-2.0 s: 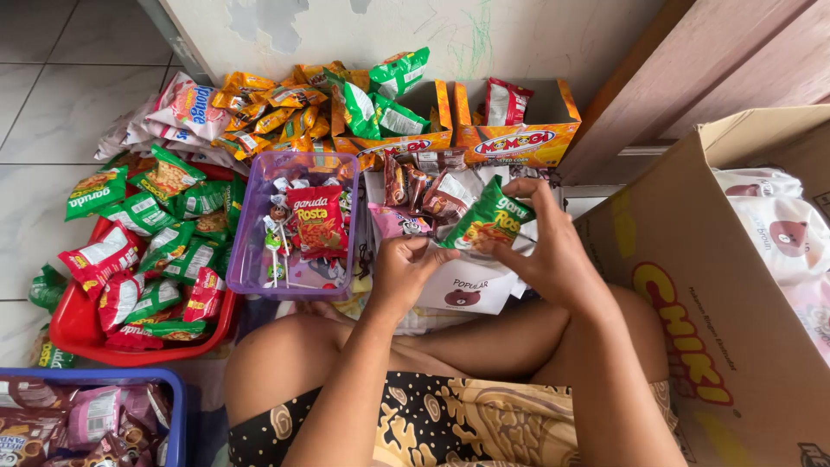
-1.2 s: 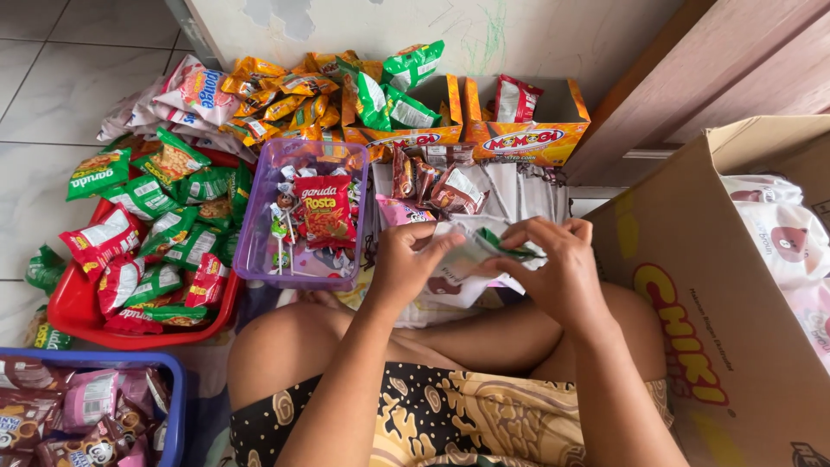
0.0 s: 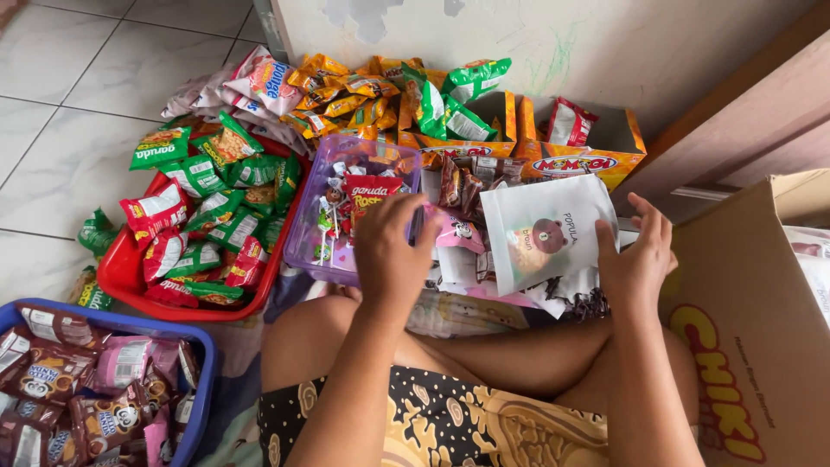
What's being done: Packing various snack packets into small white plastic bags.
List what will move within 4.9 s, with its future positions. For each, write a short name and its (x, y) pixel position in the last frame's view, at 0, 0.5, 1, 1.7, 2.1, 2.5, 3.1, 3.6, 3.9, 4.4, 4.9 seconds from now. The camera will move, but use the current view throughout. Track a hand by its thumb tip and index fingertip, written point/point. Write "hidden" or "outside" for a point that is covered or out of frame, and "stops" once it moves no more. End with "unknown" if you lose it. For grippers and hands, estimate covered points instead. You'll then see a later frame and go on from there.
white drawstring bag with bear print: (545, 233) (539, 244) (533, 239) (553, 231) (566, 227) (537, 234) (532, 233) (539, 246) (542, 250) (543, 262) (543, 262)
green Garuda Rosta packet: (534, 246) (530, 252) (530, 247) (542, 242) (552, 237) (518, 247) (516, 251) (518, 257) (509, 262) hidden hidden
brown Hello Panda packet: hidden hidden hidden (655, 228) (635, 252) (679, 249) (644, 245) (622, 243) (593, 250) (543, 256) (525, 254)
left hand: (441, 221)/(428, 199) (530, 303)/(527, 261) (534, 308)/(536, 246) (538, 274)/(490, 216) (549, 264)/(483, 193) (513, 255)/(494, 232) (515, 251)/(494, 224) (515, 266)/(495, 237) (517, 268)/(496, 246) (522, 273)/(500, 262) (530, 281)/(505, 252)
right hand: (597, 225)/(632, 200) (473, 198)/(476, 170) (482, 165)/(483, 125) (656, 235)/(668, 237) (632, 262)/(631, 252) (693, 264)/(692, 245) (656, 255)/(700, 217) (639, 257)/(664, 251) (621, 271)/(629, 254) (581, 289)/(589, 267) (562, 290)/(569, 283)

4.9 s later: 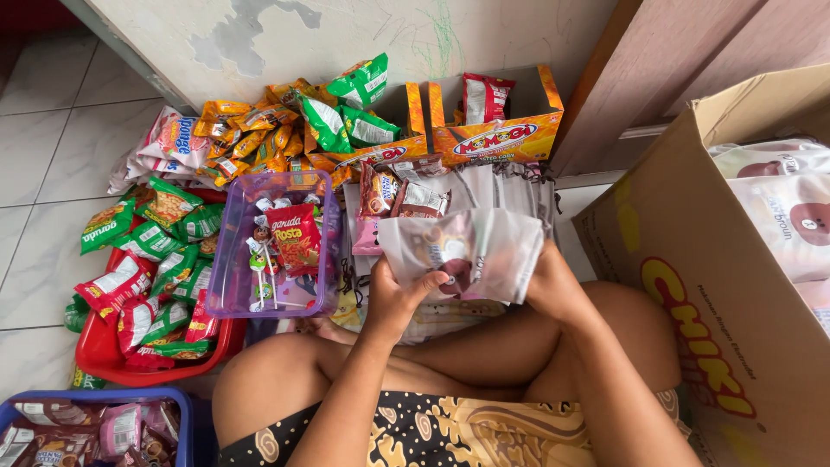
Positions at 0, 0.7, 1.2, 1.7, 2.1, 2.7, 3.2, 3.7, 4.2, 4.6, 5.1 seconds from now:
white drawstring bag with bear print: (462, 254) (464, 252) (457, 245) (444, 246) (418, 225) (335, 187) (336, 188) (353, 197) (386, 217) (390, 218) (412, 222)
brown Hello Panda packet: (447, 249) (444, 242) (439, 230) (419, 227) (376, 209) (288, 187) (292, 189) (312, 197) (343, 215) hidden hidden
small orange snack packet: hidden hidden hidden hidden hidden hidden hidden (465, 116) (485, 208) (465, 220) (428, 227)
left hand: (448, 279)/(424, 253) (449, 266)/(418, 236) (439, 261)/(412, 229) (428, 260)/(398, 214) (420, 287)/(362, 197) (353, 247)/(271, 197) (356, 244)/(276, 191) (365, 250)/(298, 203) (393, 268)/(333, 222) (397, 266)/(337, 223) (418, 269)/(368, 220)
right hand: (487, 280)/(493, 271) (491, 268)/(498, 250) (468, 267)/(472, 246) (437, 257)/(437, 229) (413, 221)/(408, 190) (457, 124)/(457, 118) (471, 129)/(469, 117) (504, 138)/(510, 113) (541, 227)/(534, 209) (507, 234)/(492, 243) (473, 241)/(467, 232)

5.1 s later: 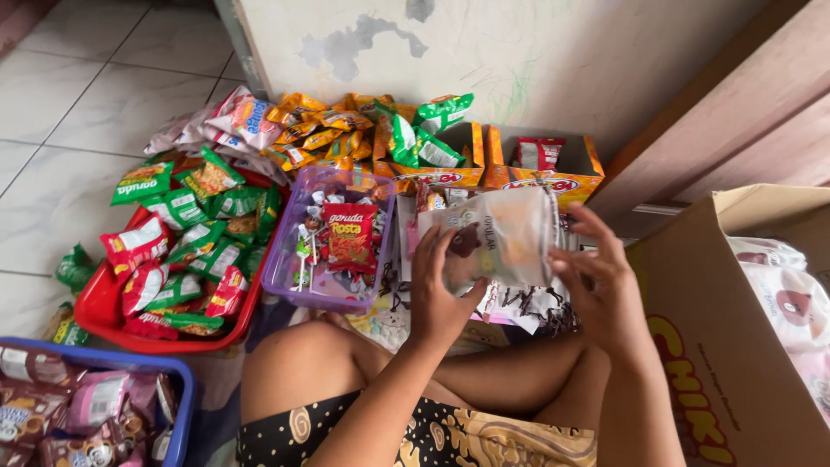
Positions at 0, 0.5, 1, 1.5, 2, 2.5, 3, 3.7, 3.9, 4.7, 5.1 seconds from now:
white drawstring bag with bear print: (493, 239) (491, 247) (483, 248) (483, 248) (483, 248) (496, 242) (518, 246) (534, 317) (529, 314) (511, 294) (517, 298)
small orange snack packet: (521, 244) (507, 262) (510, 261) (512, 260) (514, 259) (526, 254) (538, 266) (560, 288) (552, 292) hidden hidden
green lollipop: (303, 248) (303, 248) (358, 234) (424, 218) (505, 198) (528, 206) (552, 215) hidden hidden hidden hidden
left hand: (483, 282)/(453, 230) (466, 274)/(451, 223) (255, 238)/(236, 212) (263, 230)/(254, 206) (358, 232)/(360, 213) (469, 274)/(454, 228) (487, 260)/(464, 218) (522, 306)/(521, 281) (511, 287)/(517, 282) (425, 238)/(430, 239) (519, 303)/(500, 253)
right hand: (559, 263)/(551, 256) (558, 261)/(560, 251) (339, 269)/(313, 252) (315, 276)/(319, 267) (517, 231)/(514, 221) (545, 252)/(554, 251) (575, 246)/(564, 240) (567, 319)/(567, 316) (565, 324)/(560, 306) (649, 273)/(609, 260) (594, 256)/(594, 228)

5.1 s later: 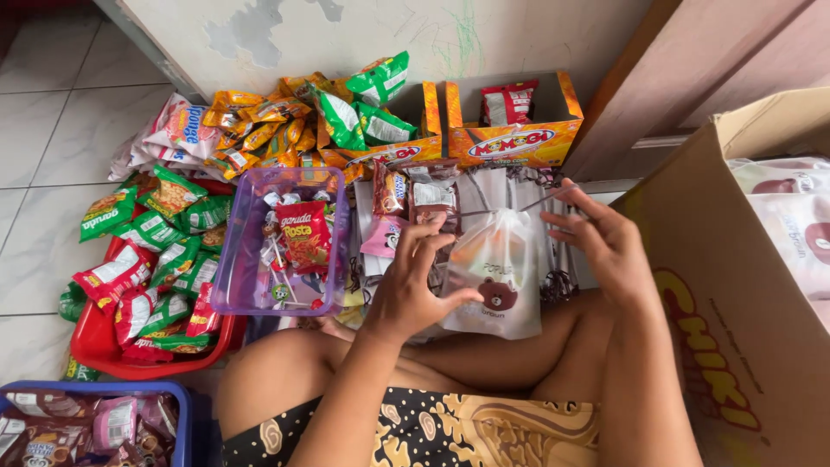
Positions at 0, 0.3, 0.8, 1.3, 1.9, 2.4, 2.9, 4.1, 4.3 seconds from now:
white drawstring bag with bear print: (493, 275) (486, 275) (694, 232) (786, 149) stops
green Garuda Rosta packet: (379, 79) (379, 79) (379, 79) (379, 79) (379, 79) (379, 79) (379, 79) (572, 177) (592, 200)
left hand: (478, 290)/(448, 239) (473, 277)/(458, 243) (638, 261)/(626, 228) (745, 207)/(728, 169) (465, 299)/(466, 277) (471, 273)/(474, 263) (465, 279)/(474, 264) (489, 290)/(483, 272) (526, 290)/(519, 274)
right hand: (568, 220)/(565, 187) (514, 265)/(545, 204) outside (748, 230)/(794, 200) (500, 241)/(510, 222) (496, 232)/(502, 227) (552, 229)/(569, 224) (594, 195)/(613, 198) (596, 228)/(651, 196)

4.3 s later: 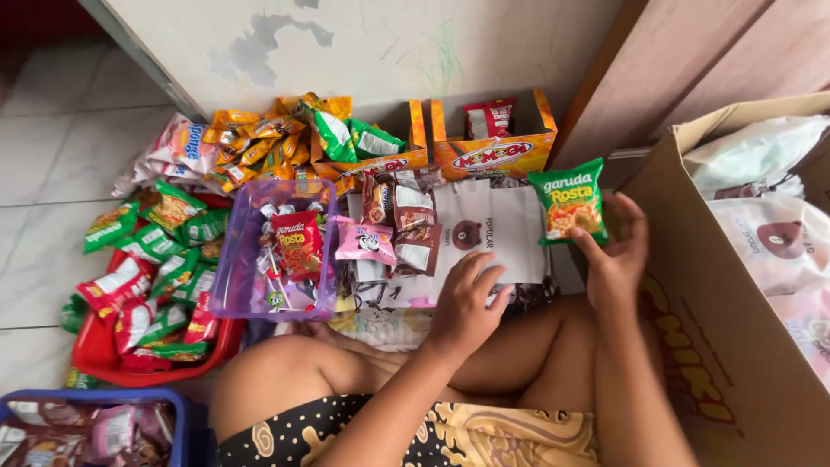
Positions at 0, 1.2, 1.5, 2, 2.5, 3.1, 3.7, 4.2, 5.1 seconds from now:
white drawstring bag with bear print: (490, 235) (508, 243) (502, 250) (501, 246) (502, 235) (517, 235) (526, 231) (509, 233) (502, 244)
green Garuda Rosta packet: (569, 202) (564, 214) (531, 234) (493, 242) (486, 221) (490, 221) (492, 220) (478, 221) (476, 221)
brown Hello Panda packet: (416, 250) (416, 250) (416, 250) (416, 250) (416, 250) (431, 241) (630, 202) (576, 235) (527, 254)
left hand: (509, 286)/(501, 271) (565, 262)/(561, 265) (566, 264)/(563, 267) (576, 277)/(573, 282) (562, 273)/(554, 275) (428, 264)/(435, 254) (529, 276)/(518, 231) (522, 281)/(512, 235) (528, 283)/(516, 232)
right hand: (573, 228)/(622, 196) (564, 233)/(587, 211) (555, 254)/(555, 251) (547, 281)/(549, 280) (531, 274)/(521, 268) (593, 222)/(592, 212) (645, 224)/(663, 226) (580, 238)/(591, 218) (538, 271)/(530, 234)

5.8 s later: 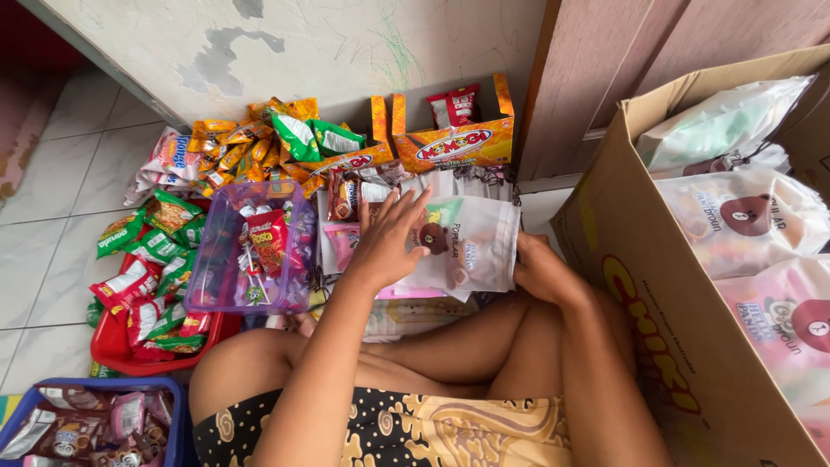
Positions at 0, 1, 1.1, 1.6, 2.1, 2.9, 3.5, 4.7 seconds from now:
white drawstring bag with bear print: (459, 243) (462, 235) (464, 235) (462, 231) (462, 227) (436, 235) (444, 237) (441, 242)
brown Hello Panda packet: (469, 257) hidden hidden hidden hidden hidden hidden (402, 250)
left hand: (425, 255)/(431, 188) (465, 249)/(436, 190) (466, 250)/(437, 191) (468, 250)/(443, 194) (463, 251)/(448, 201) (432, 273)/(425, 234) (418, 264)/(411, 228) (425, 275)/(416, 228)
right hand: (493, 264)/(478, 243) (453, 275)/(484, 211) (452, 285)/(461, 249) (475, 263)/(466, 263) (462, 268)/(471, 270) (470, 173)/(473, 140) (423, 141)/(430, 134) (455, 115)/(457, 84)

